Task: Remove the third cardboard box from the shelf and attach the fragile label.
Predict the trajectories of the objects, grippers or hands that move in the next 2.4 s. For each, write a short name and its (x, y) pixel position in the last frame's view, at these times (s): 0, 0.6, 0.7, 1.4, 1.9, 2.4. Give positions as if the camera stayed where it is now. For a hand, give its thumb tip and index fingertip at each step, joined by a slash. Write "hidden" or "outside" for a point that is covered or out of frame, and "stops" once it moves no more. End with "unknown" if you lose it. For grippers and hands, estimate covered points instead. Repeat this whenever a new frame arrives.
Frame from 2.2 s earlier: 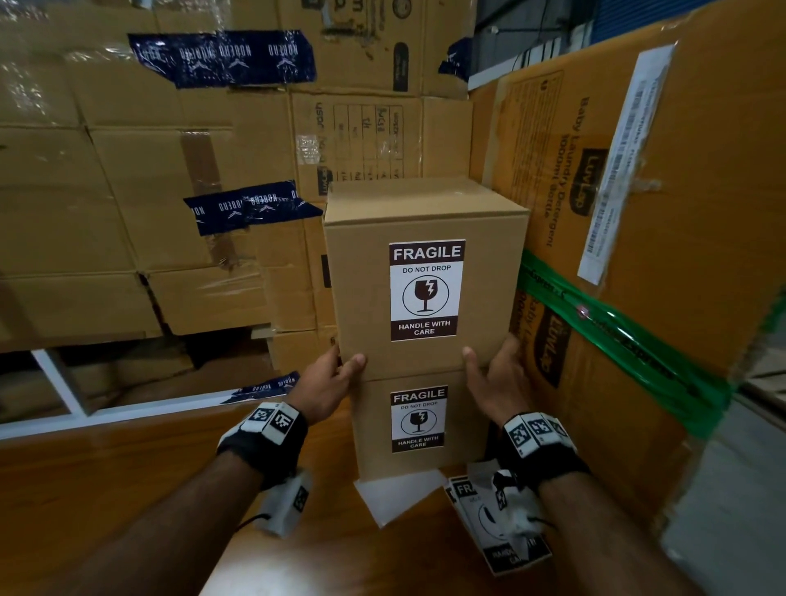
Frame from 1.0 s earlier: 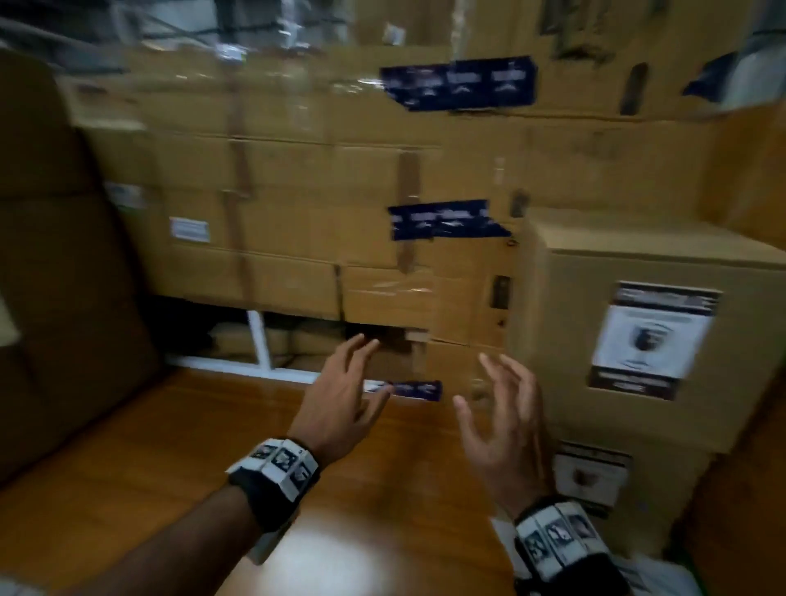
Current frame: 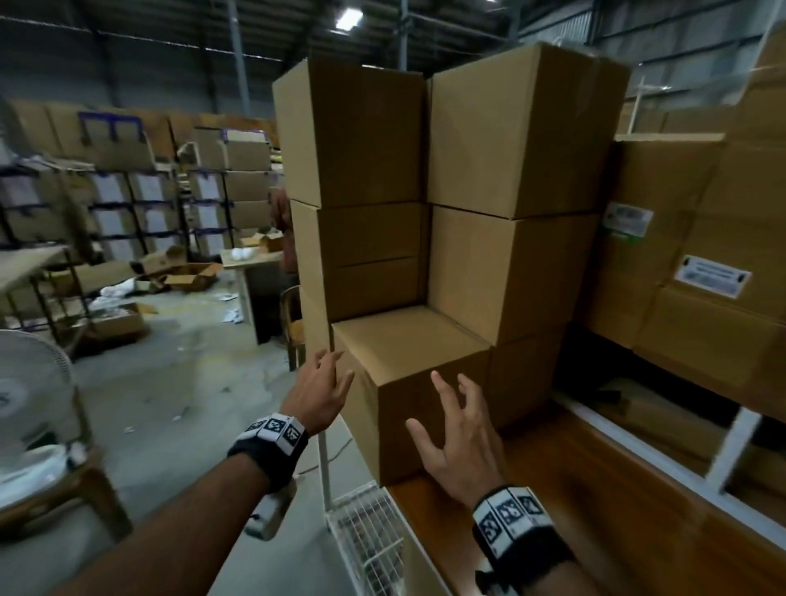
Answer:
cardboard box: (411, 387) (413, 368) (414, 370) (475, 470) outside outside
left hand: (351, 370)/(341, 351) (351, 331)/(340, 333) (350, 331)/(339, 334) (409, 471)/(419, 394) outside outside
right hand: (410, 419)/(434, 370) (370, 398)/(410, 364) (374, 399)/(414, 366) (501, 529)/(547, 458) outside unknown

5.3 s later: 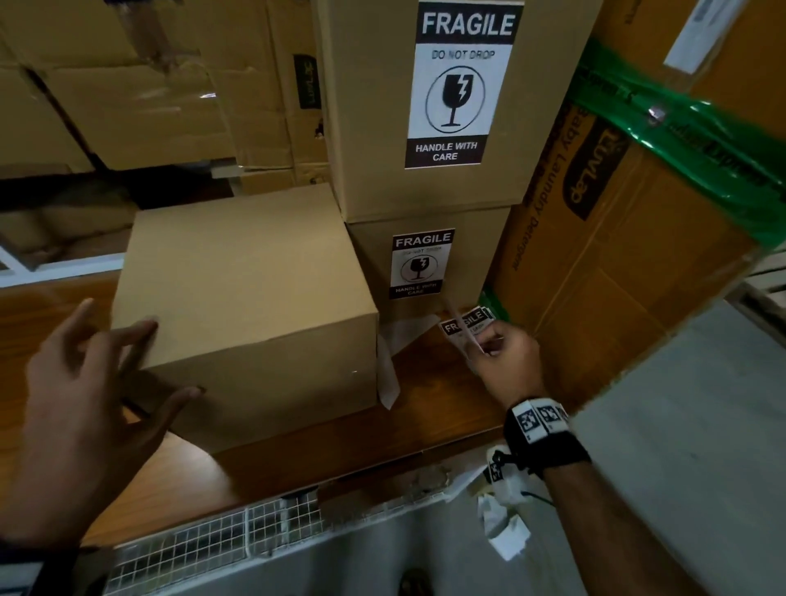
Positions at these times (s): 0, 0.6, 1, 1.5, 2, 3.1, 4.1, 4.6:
fragile label: (467, 329) (265, 370) (246, 405) (251, 387) (252, 374) (259, 359) (268, 367) (281, 373)
left hand: (191, 386)/(147, 319) (244, 370)/(259, 365) (193, 379)/(199, 386) (174, 382)/(195, 399) (176, 375)/(218, 380) (198, 367)/(214, 371) (209, 387)/(236, 391) (224, 398)/(257, 391)
right hand: (466, 344)/(476, 347) (269, 434)/(282, 406) (272, 381)/(282, 361) (238, 410)/(248, 359) (258, 409)/(239, 372) (241, 392)/(239, 363) (255, 414)/(249, 378) (270, 421)/(263, 387)

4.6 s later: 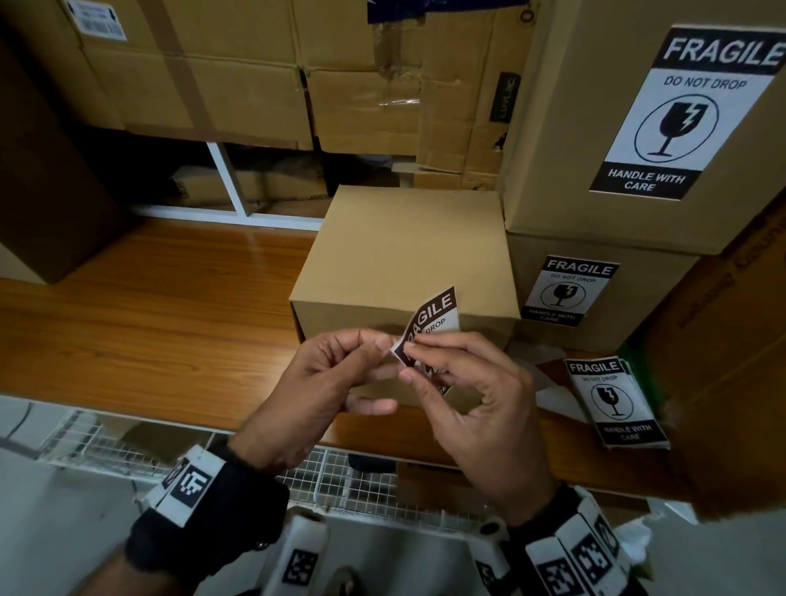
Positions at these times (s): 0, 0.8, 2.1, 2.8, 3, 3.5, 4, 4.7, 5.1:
fragile label: (430, 340) (367, 331) (321, 331) (290, 369) (278, 374) (302, 367) (292, 388) (316, 409) (310, 400)
white label backing paper: hidden hidden hidden (284, 332) (300, 339) (297, 334) (297, 341) (286, 365) (263, 383)
left hand: (382, 343)/(404, 348) (321, 331)/(341, 344) (297, 325)/(293, 335) (279, 324)/(274, 332) (288, 329)/(278, 337) (280, 316)/(286, 335) (280, 352)/(285, 374) (273, 355)/(260, 376) (261, 350)/(252, 367)
right hand: (411, 376)/(413, 345) (342, 357)/(348, 331) (313, 340)/(314, 310) (325, 351)/(320, 344) (323, 358)/(315, 332) (341, 379)/(315, 365) (332, 380)/(321, 363) (365, 416)/(329, 388) (363, 404)/(337, 377)

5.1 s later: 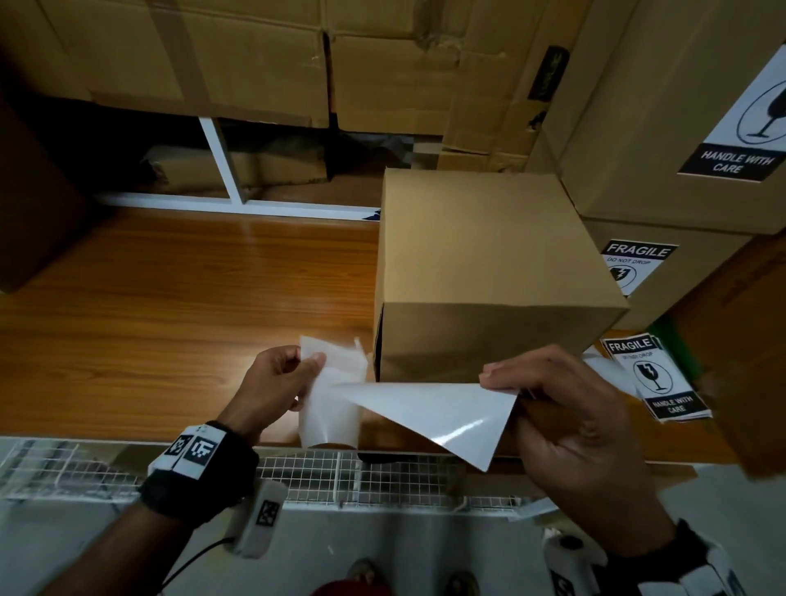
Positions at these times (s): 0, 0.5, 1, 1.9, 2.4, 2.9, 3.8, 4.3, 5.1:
fragile label: (448, 415) (476, 404) (513, 421) (508, 408) (521, 395) (510, 390) (506, 402) (488, 382) (482, 369)
white label backing paper: (330, 393) (334, 358) (357, 320) (332, 247) (373, 217) hidden hidden hidden hidden
left hand: (322, 357)/(316, 377) (321, 328)/(319, 337) (351, 302)/(343, 310) (325, 223)/(307, 234) (378, 194)/(377, 217) (350, 219)/(352, 229) (488, 376)/(484, 373) (484, 358)/(470, 339) (473, 346)/(455, 337)
right hand: (508, 413)/(488, 388) (529, 405)/(514, 385) (565, 431)/(550, 403) (570, 421)/(548, 389) (576, 398)/(557, 375) (567, 398)/(551, 375) (515, 406)/(519, 391) (502, 389)/(511, 375) (495, 370)/(513, 367)

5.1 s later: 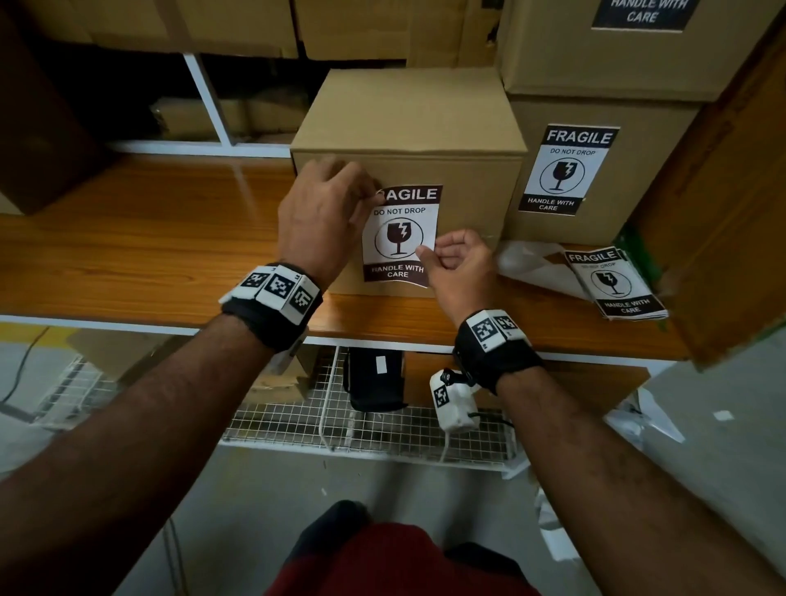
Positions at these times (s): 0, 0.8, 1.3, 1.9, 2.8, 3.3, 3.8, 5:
cardboard box: (409, 182) (411, 179) (413, 176) (408, 177) (378, 168) (365, 153) (366, 163) (374, 157)
fragile label: (400, 235) (404, 233) (406, 227) (402, 221) (360, 153) (350, 136) (345, 148) (358, 129)
left hand: (379, 199)/(363, 191) (381, 198)/(366, 189) (384, 195)/(356, 152) (379, 210)/(330, 129) (361, 81)/(277, 28) (330, 83)/outside (333, 91)/(275, 39) (329, 152)/(259, 85)
right hand: (422, 247)/(439, 242) (423, 245)/(440, 246) (422, 243)/(447, 245) (427, 205)/(490, 134) (412, 70)/(479, 31) (397, 64)/(470, 35) (374, 94)/(448, 41) (394, 154)/(478, 138)

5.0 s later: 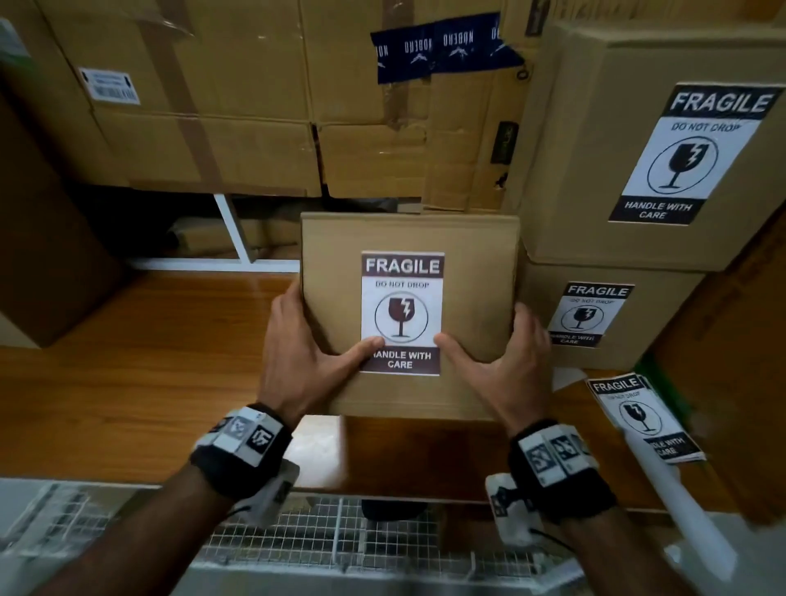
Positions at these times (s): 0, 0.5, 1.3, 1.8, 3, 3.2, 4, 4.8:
cardboard box: (408, 316) (413, 305) (417, 302) (412, 296) (412, 292) (413, 293) (411, 302) outside
fragile label: (402, 313) (409, 279) (408, 285) (406, 284) (415, 281) (411, 275) (406, 288) outside
left hand: (378, 342)/(307, 274) (382, 361)/(361, 266) (386, 380)/(360, 277) (378, 379)/(334, 269) (383, 368)/(350, 275) (385, 362)/(353, 273) (370, 390)/(299, 254) (365, 11)/outside
right hand: (439, 341)/(511, 309) (462, 335)/(507, 257) (425, 348)/(416, 277) (397, 397)/(357, 348) (393, 283)/(399, 224) (424, 303)/(436, 244) (460, 365)/(501, 264) outside

